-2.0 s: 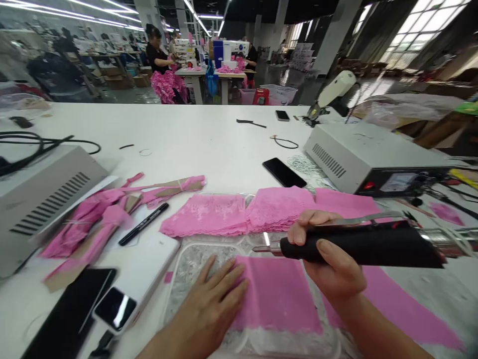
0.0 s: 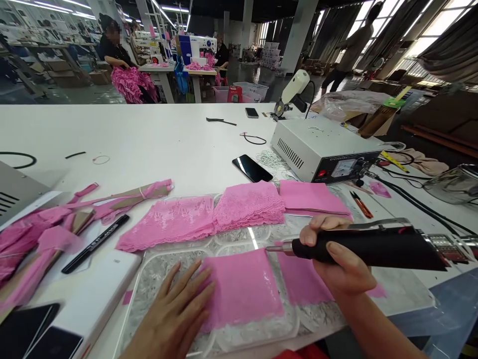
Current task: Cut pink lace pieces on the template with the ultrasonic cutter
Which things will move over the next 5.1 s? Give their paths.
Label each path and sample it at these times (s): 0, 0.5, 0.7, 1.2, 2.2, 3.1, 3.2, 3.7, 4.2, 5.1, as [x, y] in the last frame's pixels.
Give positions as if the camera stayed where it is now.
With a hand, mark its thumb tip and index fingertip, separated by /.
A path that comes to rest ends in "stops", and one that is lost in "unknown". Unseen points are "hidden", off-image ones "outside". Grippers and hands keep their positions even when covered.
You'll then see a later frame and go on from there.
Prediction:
black handheld ultrasonic cutter: [373, 248] [370, 246] [395, 258] [394, 270] [392, 271] [404, 300] [401, 299] [348, 256] [337, 253] [282, 252]
left hand: [200, 304]/[217, 285] [200, 304]/[218, 283] [198, 306]/[218, 288] [197, 308]/[216, 287] [198, 308]/[213, 289] [197, 308]/[215, 291] [197, 308]/[215, 292] [177, 327]/[197, 304] [171, 330]/[195, 313] [157, 353]/[185, 329]
right hand: [328, 241]/[326, 230] [325, 240]/[325, 234] [348, 251]/[341, 242] [351, 263]/[343, 252] [350, 267]/[342, 255] [369, 295]/[358, 286] [371, 293]/[358, 284] [307, 248]/[305, 239] [296, 245]/[298, 239] [261, 248]/[265, 240]

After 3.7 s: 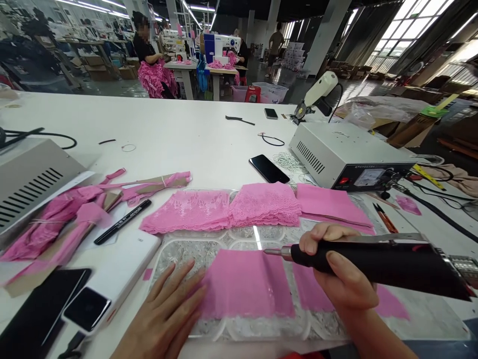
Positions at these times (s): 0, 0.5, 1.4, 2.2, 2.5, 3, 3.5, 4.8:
black handheld ultrasonic cutter: [377, 262] [365, 258] [306, 249] [260, 258] [254, 264] [243, 276] [229, 297] [460, 247]
left hand: [192, 306]/[210, 288] [186, 308]/[208, 297] [173, 326]/[199, 310] [165, 350]/[193, 323] [164, 352]/[193, 324] [162, 358]/[191, 329] outside/[191, 336] [299, 287]/[308, 276]
right hand: [330, 249]/[329, 240] [318, 245]/[320, 240] [283, 243]/[287, 236] [234, 255]/[240, 245] [233, 258]/[238, 247] [222, 271]/[230, 262] [208, 294]/[209, 283] [401, 236]/[396, 226]

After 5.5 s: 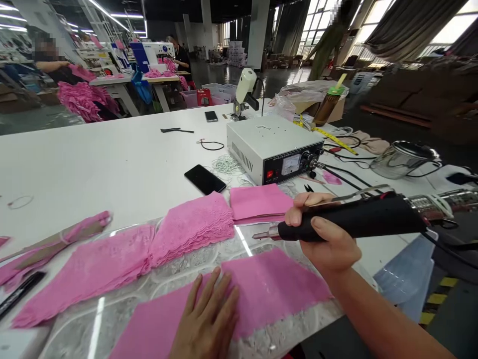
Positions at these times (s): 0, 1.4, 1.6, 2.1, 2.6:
black handheld ultrasonic cutter: [355, 219] [292, 245] [290, 242] [284, 240] [329, 221]
left hand: [222, 307]/[239, 289] [240, 328]/[240, 300] [240, 327]/[238, 299] [239, 327]/[237, 297] [227, 317]/[236, 294]
right hand: [312, 217]/[311, 205] [263, 250]/[257, 237] [260, 247]/[256, 234] [254, 244]/[251, 234] [292, 224]/[290, 215]

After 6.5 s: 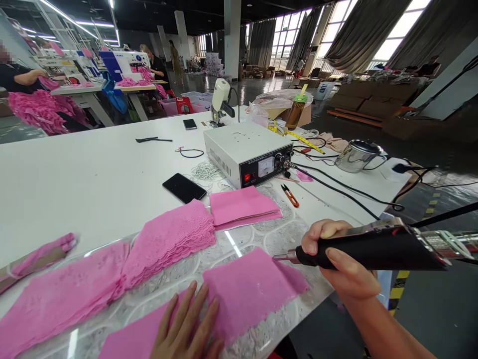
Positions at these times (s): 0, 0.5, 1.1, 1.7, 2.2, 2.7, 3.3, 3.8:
black handheld ultrasonic cutter: [372, 249] [358, 246] [317, 241] [297, 245] [286, 250] [259, 272] [259, 274] [256, 292]
left hand: [207, 324]/[217, 301] [209, 327]/[218, 302] [216, 332]/[221, 304] [217, 335]/[220, 304] [222, 343]/[220, 308] outside/[220, 355] outside/[225, 358] outside
right hand: [332, 248]/[327, 238] [322, 244]/[319, 238] [286, 242]/[284, 233] [269, 248]/[267, 239] [260, 250]/[260, 242] [234, 275]/[232, 264] [231, 282]/[231, 268] [227, 298]/[225, 285]

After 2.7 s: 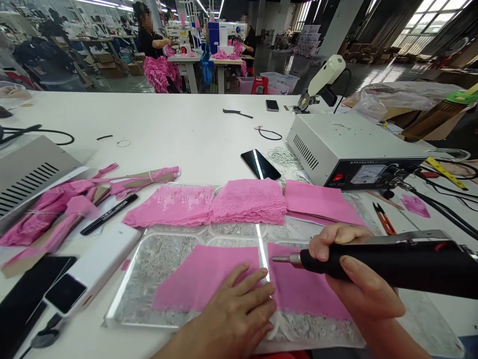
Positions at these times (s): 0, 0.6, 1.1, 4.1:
black handheld ultrasonic cutter: [392, 266] [400, 269] [397, 282] hidden
pink layered fabric panel: [310, 288] [310, 288] [310, 288] [222, 271]
left hand: [273, 320]/[278, 305] [273, 323]/[282, 310] [274, 324]/[280, 311] [154, 265]/[154, 274]
right hand: [344, 254]/[341, 243] [350, 258]/[344, 246] [344, 269]/[338, 257] [256, 261]/[265, 276]

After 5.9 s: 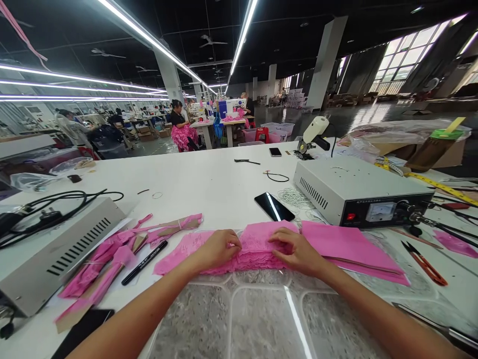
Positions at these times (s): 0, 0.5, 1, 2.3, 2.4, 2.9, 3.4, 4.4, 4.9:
sheer pink lace piece: [265, 235] [263, 235] [263, 234] [244, 345] [241, 348] [251, 334] stops
sheer pink lace piece: hidden hidden hidden [270, 243] [270, 243] [266, 240] [268, 238] [282, 223] [366, 318]
left hand: [243, 248]/[240, 253] [239, 245]/[240, 252] [244, 239]/[239, 242] [191, 347]/outside [205, 324]/[206, 335] [235, 267]/[242, 266] [236, 262]/[241, 262] unknown
right hand: [272, 249]/[267, 245] [279, 240]/[274, 244] [278, 247]/[274, 247] [264, 302]/[256, 310] [255, 268]/[249, 270] [249, 254]/[253, 265] [251, 257]/[250, 266] [292, 205]/[291, 209] [430, 351]/outside

